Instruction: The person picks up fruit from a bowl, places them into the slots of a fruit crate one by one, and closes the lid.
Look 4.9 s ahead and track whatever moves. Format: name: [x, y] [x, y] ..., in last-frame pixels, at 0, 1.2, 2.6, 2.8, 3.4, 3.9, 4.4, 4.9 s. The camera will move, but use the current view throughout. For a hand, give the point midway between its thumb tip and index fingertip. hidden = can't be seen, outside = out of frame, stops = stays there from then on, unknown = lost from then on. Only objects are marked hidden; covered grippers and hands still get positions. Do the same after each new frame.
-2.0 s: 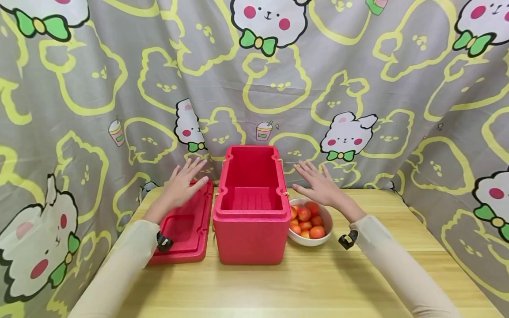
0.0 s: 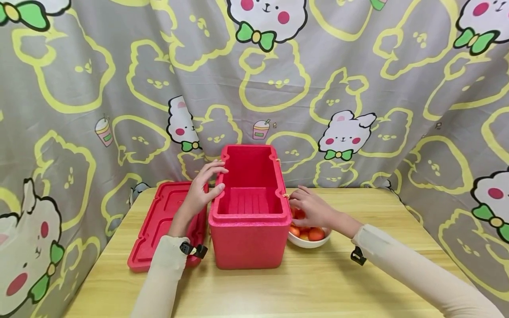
small orange-red fruit: [298, 213] [295, 198] [268, 158] [262, 162] [255, 170] [243, 207] stops
right hand: [289, 216] [295, 200] [268, 159] [262, 165] [256, 172] [254, 167] [263, 162] [291, 169]

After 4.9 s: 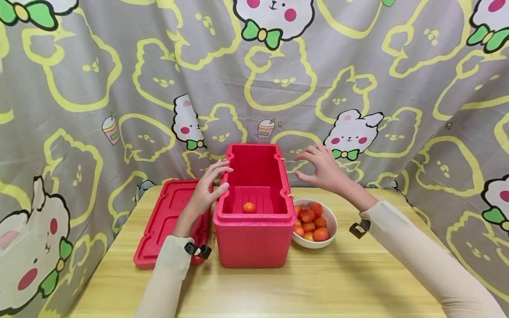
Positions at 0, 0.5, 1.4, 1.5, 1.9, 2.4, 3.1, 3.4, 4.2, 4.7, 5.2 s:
small red-orange fruit: [307, 215] [307, 215] [307, 215] [306, 215] [306, 215] [307, 212] [306, 205] [309, 198] [300, 165] [283, 155] [264, 160]
right hand: [296, 169] [309, 194] [308, 216] [307, 217] [306, 218] [307, 213] [307, 207] [309, 200] [300, 167] [282, 155] [263, 162]

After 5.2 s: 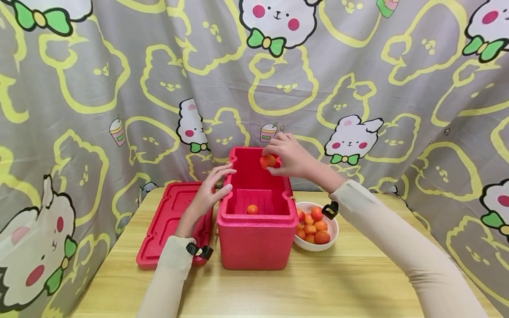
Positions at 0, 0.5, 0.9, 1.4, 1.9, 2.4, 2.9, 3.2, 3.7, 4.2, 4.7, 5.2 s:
small red-orange fruit: [268, 162] [258, 168] [257, 175] hidden hidden hidden hidden hidden hidden hidden hidden hidden
small orange-red fruit: [317, 214] [317, 214] [317, 214] [317, 214] [317, 214] [317, 214] [317, 214] [317, 214] [317, 213] [317, 213] [316, 209] [313, 201]
right hand: [266, 164] [255, 173] [253, 179] [256, 174] [280, 168] [304, 187] [314, 204] [317, 211] [316, 217] [318, 217] [316, 214] [313, 205]

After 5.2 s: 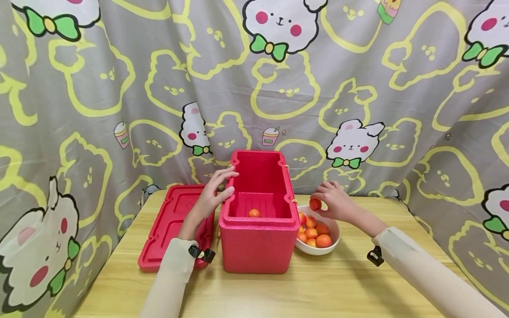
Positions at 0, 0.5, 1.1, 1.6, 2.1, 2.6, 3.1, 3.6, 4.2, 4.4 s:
small orange-red fruit: [315, 204] [314, 179] [298, 157] [286, 152] [271, 161] [260, 173] [254, 180] [245, 197] stops
right hand: [315, 208] [314, 182] [299, 159] [286, 153] [270, 164] [259, 177] [255, 181] [256, 177] [275, 170] [286, 171]

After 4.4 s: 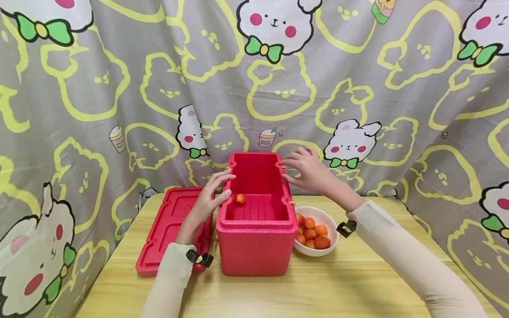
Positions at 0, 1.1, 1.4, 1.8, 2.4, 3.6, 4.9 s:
small yellow-orange fruit: [300, 220] [300, 220] [300, 220] [300, 220] [300, 219] [300, 215] [302, 174]
right hand: [282, 172] [304, 211] [303, 218] [301, 221] [298, 223] [301, 218] [304, 177]

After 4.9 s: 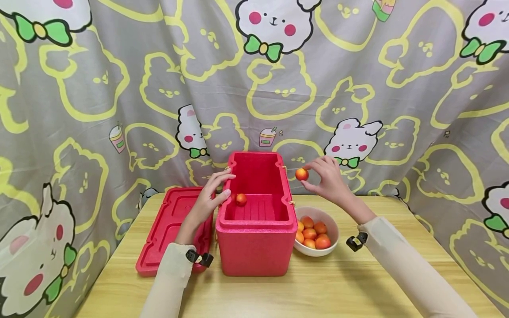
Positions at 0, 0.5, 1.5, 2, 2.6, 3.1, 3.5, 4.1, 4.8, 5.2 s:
small yellow-orange fruit: [301, 174] [289, 163] [263, 174] [258, 180] [251, 218] stops
right hand: [304, 177] [290, 166] [264, 177] [259, 183] [257, 180] [261, 177] [272, 172] [294, 184] [299, 207] [299, 219]

